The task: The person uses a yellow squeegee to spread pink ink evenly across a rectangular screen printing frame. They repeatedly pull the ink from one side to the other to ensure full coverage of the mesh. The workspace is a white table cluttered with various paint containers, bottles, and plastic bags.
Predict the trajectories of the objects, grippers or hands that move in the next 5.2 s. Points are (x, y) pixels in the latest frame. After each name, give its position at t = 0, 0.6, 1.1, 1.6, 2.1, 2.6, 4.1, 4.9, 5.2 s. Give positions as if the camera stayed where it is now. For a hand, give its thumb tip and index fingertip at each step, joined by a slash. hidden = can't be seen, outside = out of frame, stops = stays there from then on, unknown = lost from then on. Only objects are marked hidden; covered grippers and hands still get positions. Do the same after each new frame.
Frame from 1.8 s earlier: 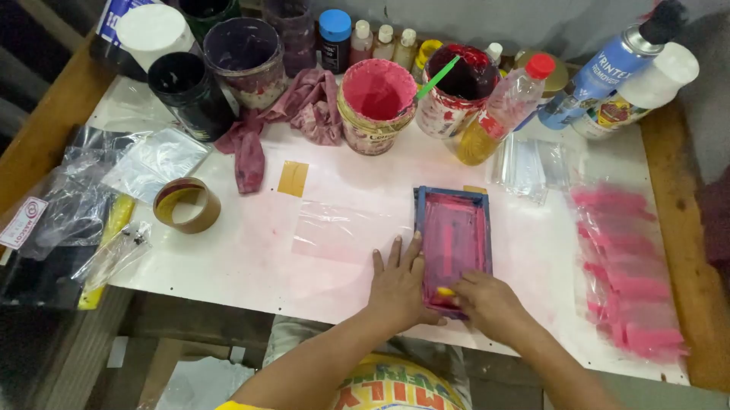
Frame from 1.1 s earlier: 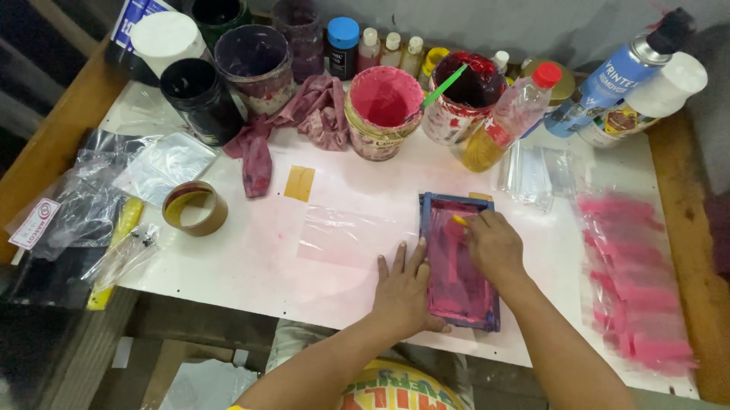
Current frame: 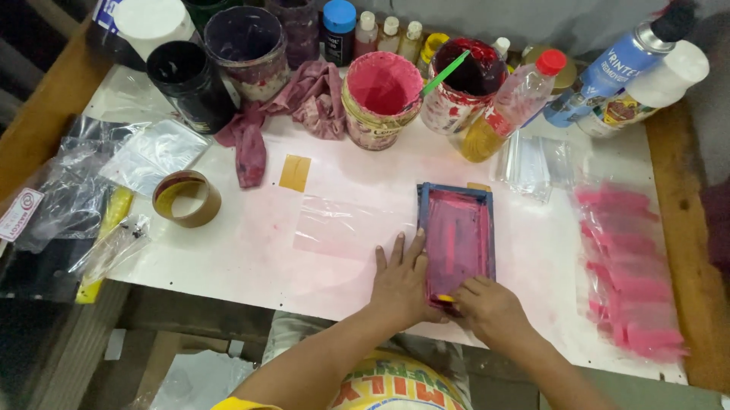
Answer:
yellow squeegee: (446, 298) (450, 196) (439, 232) (438, 239) (437, 256) (446, 283) (445, 258) (470, 222) (456, 212)
right hand: (451, 309)/(451, 300) (455, 203)/(457, 200) (450, 235)/(448, 236) (448, 242)/(448, 245) (446, 260)/(448, 262) (456, 289)/(454, 287) (459, 261)/(453, 257) (472, 233)/(473, 230) (463, 219)/(463, 213)

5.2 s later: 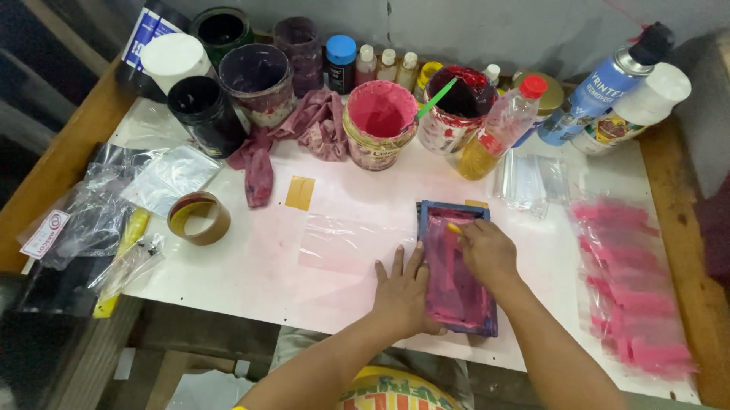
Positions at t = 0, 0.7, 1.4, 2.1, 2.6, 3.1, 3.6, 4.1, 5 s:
yellow squeegee: (455, 229) (447, 216) (449, 310) (466, 238) (457, 230) (450, 238) (444, 314) (445, 323) (460, 325)
left hand: (447, 333)/(427, 262) (449, 333)/(425, 260) (444, 335)/(426, 265) (445, 334)/(427, 264) (448, 333)/(428, 259) (448, 331)/(426, 260) (445, 336)/(428, 258) (436, 326)/(431, 261) (400, 252)/(396, 237)
right hand: (461, 235)/(462, 229) (460, 219)/(455, 214) (454, 315)/(455, 310) (470, 249)/(464, 244) (467, 235)/(465, 232) (458, 241)/(455, 236) (454, 319)/(454, 318) (453, 330)/(449, 316) (496, 311)/(495, 311)

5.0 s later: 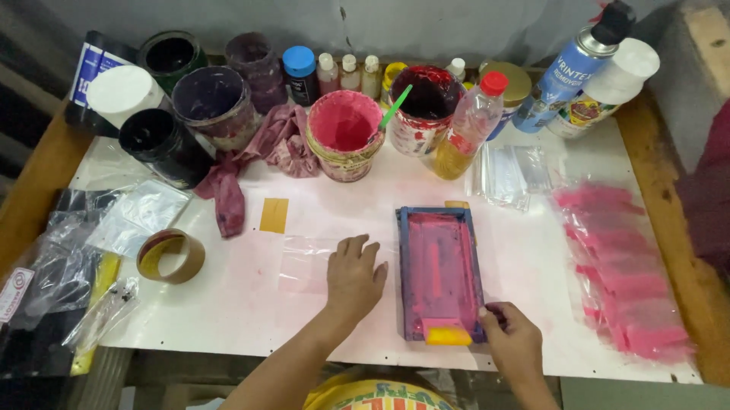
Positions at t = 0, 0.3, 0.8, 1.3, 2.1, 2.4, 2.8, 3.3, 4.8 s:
yellow squeegee: (447, 334) (447, 334) (447, 334) (447, 334) (498, 332) (429, 338) (382, 342) (387, 341) (384, 333)
blue screen printing frame with pink mesh: (440, 274) (441, 271) (442, 273) (443, 273) (491, 261) (422, 271) (386, 274) stops
left hand: (381, 264)/(374, 248) (336, 272)/(320, 244) (320, 267)/(315, 243) (317, 267)/(314, 242) (320, 267)/(314, 243) (365, 304)/(367, 288) (349, 305)/(351, 296) (351, 301)/(354, 297) (345, 296)/(351, 296)
right hand: (484, 313)/(485, 311) (478, 313)/(482, 311) (482, 320)/(488, 315) (483, 317)/(487, 315) (528, 315)/(533, 315) (466, 316)/(469, 316) (424, 322)/(429, 319) (428, 329)/(428, 313) (422, 323)/(426, 309)

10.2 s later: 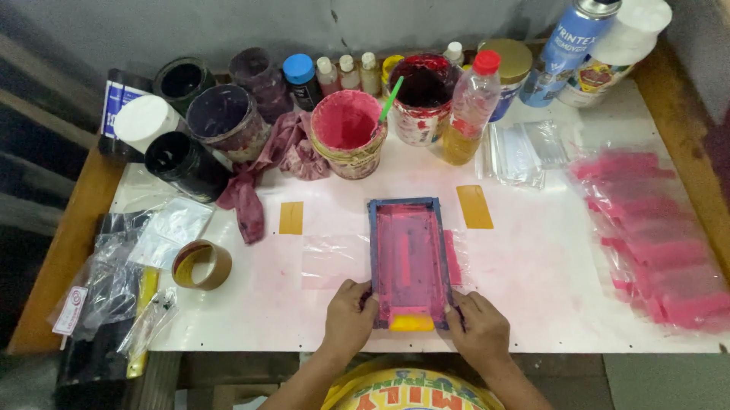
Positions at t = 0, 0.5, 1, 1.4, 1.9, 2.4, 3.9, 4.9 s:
yellow squeegee: (412, 321) (412, 321) (412, 321) (412, 321) (412, 321) (412, 321) (408, 312) (402, 287)
left hand: (376, 293)/(380, 286) (375, 292)/(375, 282) (370, 291)/(368, 275) (368, 283)/(366, 267) (374, 285)/(373, 275) (375, 284)/(373, 275) (380, 299)/(381, 271) (399, 327)/(378, 270)
right hand: (452, 305)/(452, 292) (452, 305)/(454, 291) (468, 311)/(465, 300) (468, 311)/(466, 306) (461, 307)/(458, 301) (457, 313)/(456, 302) (418, 322)/(420, 310) (413, 288)/(410, 286)

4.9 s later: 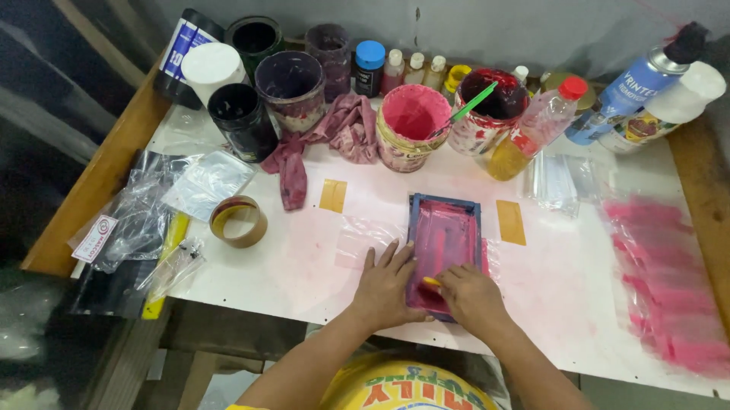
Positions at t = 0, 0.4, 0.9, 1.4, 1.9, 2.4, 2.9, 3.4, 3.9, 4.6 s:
yellow squeegee: (432, 282) (430, 294) (436, 286) (456, 219) (446, 220) (448, 208) (441, 232) (447, 225) (428, 261) (446, 203)
left hand: (429, 318)/(416, 261) (433, 316)/(418, 257) (431, 315)/(417, 260) (437, 315)/(418, 254) (436, 317)/(418, 257) (434, 316)/(419, 255) (433, 314)/(416, 259) (435, 317)/(419, 256) (435, 319)/(411, 241) (435, 317)/(415, 252)
right hand: (442, 285)/(439, 283) (438, 306)/(435, 294) (441, 293)/(440, 294) (460, 227)/(461, 218) (455, 229)/(455, 225) (456, 214)/(457, 214) (448, 234)/(451, 235) (454, 235)/(452, 222) (444, 264)/(436, 261) (459, 209)/(454, 206)

